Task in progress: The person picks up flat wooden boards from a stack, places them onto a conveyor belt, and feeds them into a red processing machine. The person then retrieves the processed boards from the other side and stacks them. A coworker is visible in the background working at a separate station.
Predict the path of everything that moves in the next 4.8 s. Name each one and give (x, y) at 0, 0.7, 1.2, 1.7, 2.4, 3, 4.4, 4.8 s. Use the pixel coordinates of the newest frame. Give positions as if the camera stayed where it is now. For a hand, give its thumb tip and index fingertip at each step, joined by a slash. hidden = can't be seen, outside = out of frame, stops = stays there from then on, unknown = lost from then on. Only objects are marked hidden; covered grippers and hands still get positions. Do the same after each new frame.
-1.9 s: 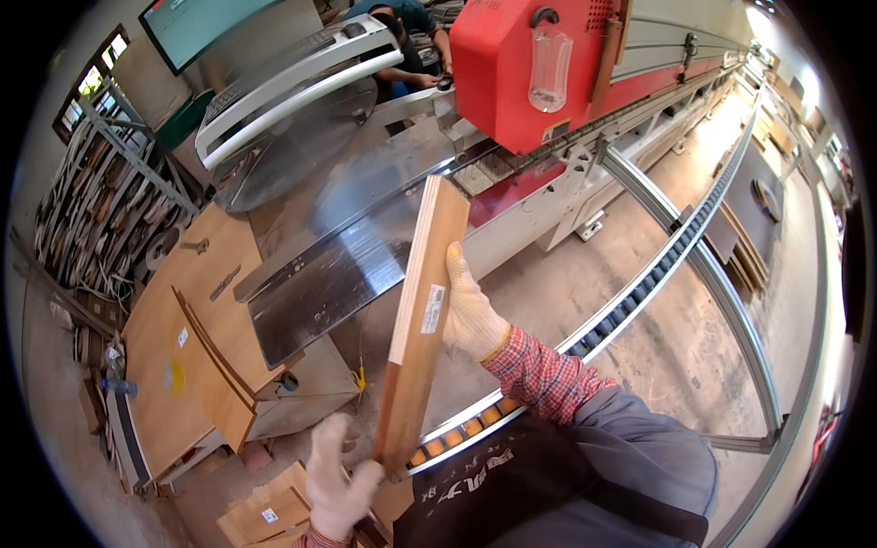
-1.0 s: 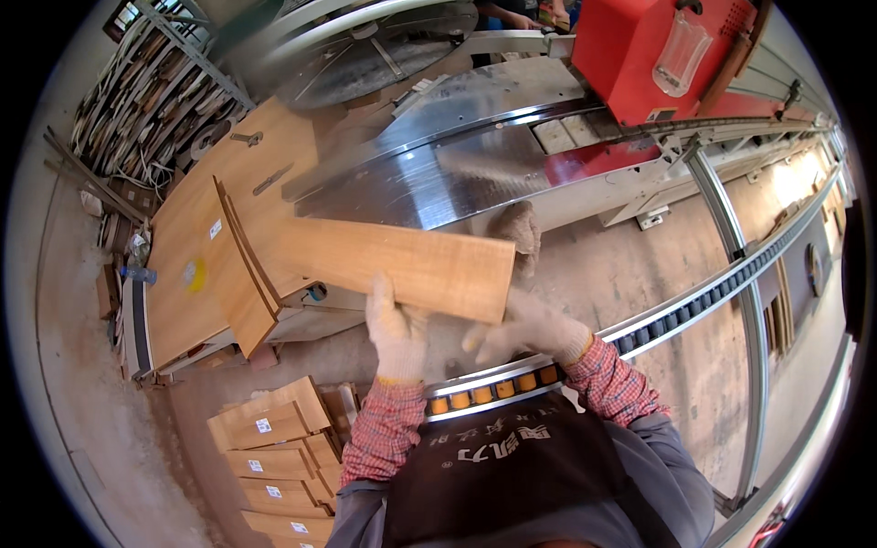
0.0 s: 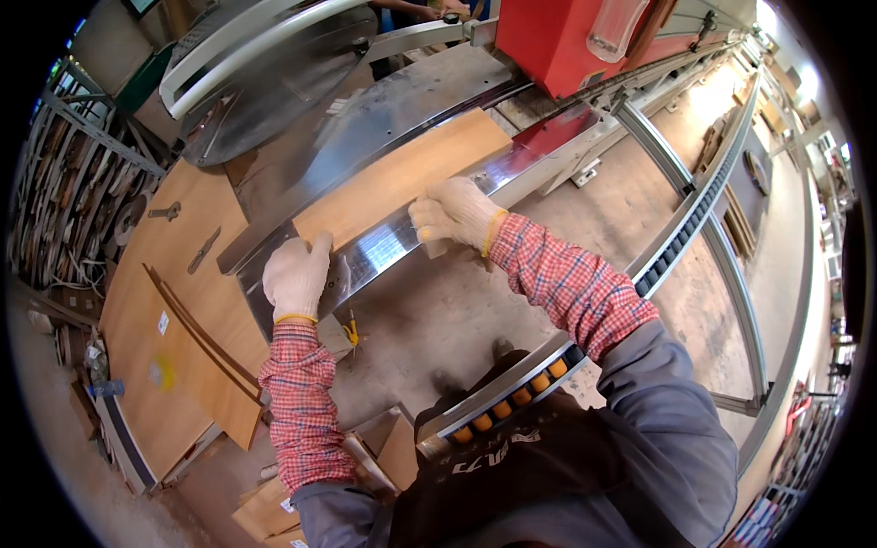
short narrow wooden board: (400, 178) (429, 151) (470, 129) (519, 104) hidden hidden hidden hidden
wide wooden board with white label: (189, 356) (189, 356) (189, 356) (189, 356) (189, 356) (200, 354) (245, 367) (210, 376)
left hand: (324, 235)/(306, 260) (370, 225)/(339, 239) (443, 178)/(404, 192) (524, 128)/(488, 137) (217, 312)/(196, 323) (244, 416)/(264, 417) (226, 401)/(233, 374) (193, 398)/(195, 370)
right hand: (423, 191)/(426, 197) (458, 155)/(449, 165) (511, 143)/(507, 143) (572, 141)/(577, 151) (615, 262)/(612, 254) (441, 317)/(435, 302) (318, 371)/(323, 370) (338, 419)/(323, 387)

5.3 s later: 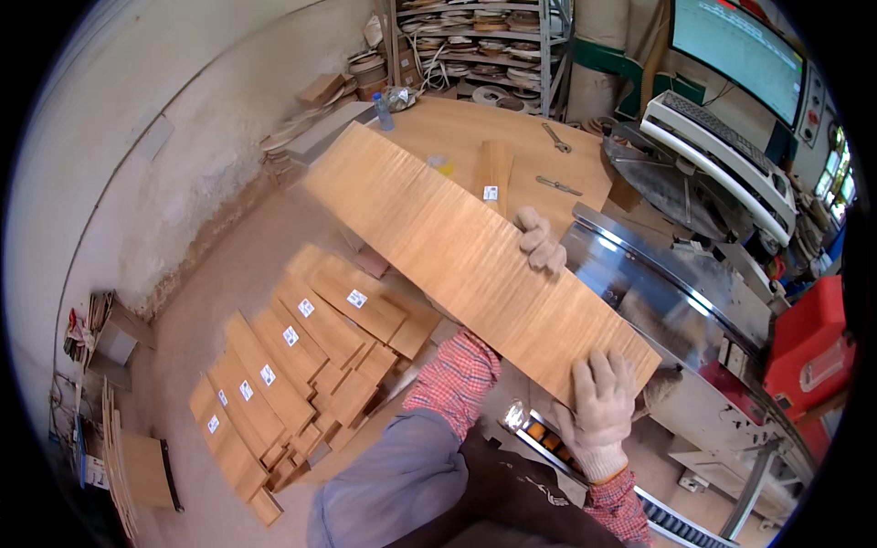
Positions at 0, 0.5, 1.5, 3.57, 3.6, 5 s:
wide wooden board with white label: (473, 260) (557, 319) (578, 359) (697, 316) (698, 318) (771, 409)
left hand: (500, 211)/(531, 222) (517, 239)/(546, 237) (518, 262)/(538, 252) (581, 272)/(558, 253) (581, 274)/(560, 254) (726, 399)/(710, 371)
right hand: (575, 401)/(591, 361) (617, 439)/(649, 410) (662, 468)/(669, 455) (691, 369)/(671, 353) (692, 369)/(673, 354) (729, 452)/(728, 446)

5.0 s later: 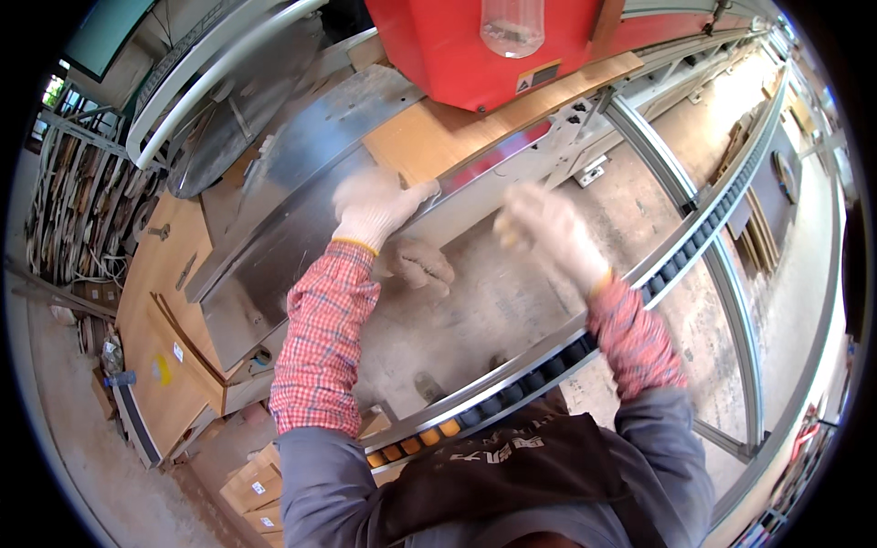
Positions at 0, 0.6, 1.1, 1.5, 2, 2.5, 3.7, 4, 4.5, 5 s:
wide wooden board with white label: (480, 126) (612, 72) hidden hidden hidden hidden hidden hidden hidden hidden
long narrow wooden board with white label: (182, 356) (182, 356) (182, 356) (185, 355) (171, 397) (260, 355) (182, 333) (210, 407) (253, 337) (285, 256)
left hand: (435, 188)/(391, 195) (442, 190)/(414, 192) (211, 387)/(216, 389) (222, 373)/(233, 365) (271, 451)/(274, 439) (294, 463)/(260, 455) (157, 420)/(145, 364) (128, 393)/(128, 370) (166, 345)/(176, 322) (233, 307)/(256, 305)
right hand: (516, 207)/(510, 201) (525, 340)/(529, 336) (549, 306)/(556, 289) (556, 288)/(562, 275) (243, 359)/(248, 347) (250, 285)/(221, 314) (167, 330)/(179, 369) (192, 387)/(228, 424) (249, 320)/(253, 264) (344, 257)/(316, 207)

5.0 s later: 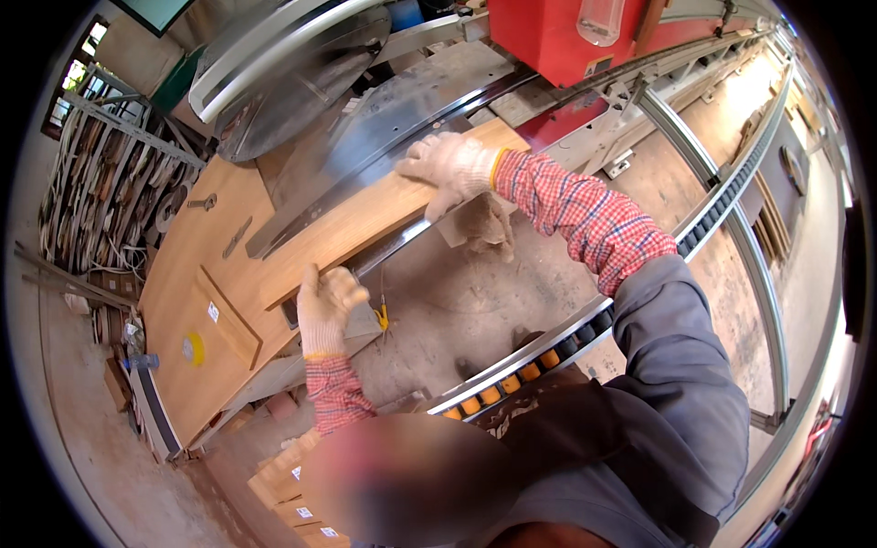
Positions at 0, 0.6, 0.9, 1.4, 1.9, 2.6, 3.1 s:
long narrow wooden board with white label: (377, 208) (395, 179) (393, 170) (430, 152) (474, 124) (573, 87) hidden
left hand: (304, 267)/(327, 267) (303, 263)/(296, 288) (319, 264)/(305, 281) (349, 240)/(327, 255) (429, 182)/(400, 199) (540, 109)/(512, 110) (265, 299)/(248, 307)
right hand: (433, 212)/(405, 167) (428, 183)/(424, 195) (434, 169)/(430, 177) (474, 141)/(480, 147) (543, 105)/(544, 108) (596, 291)/(598, 281) (610, 272)/(612, 259)

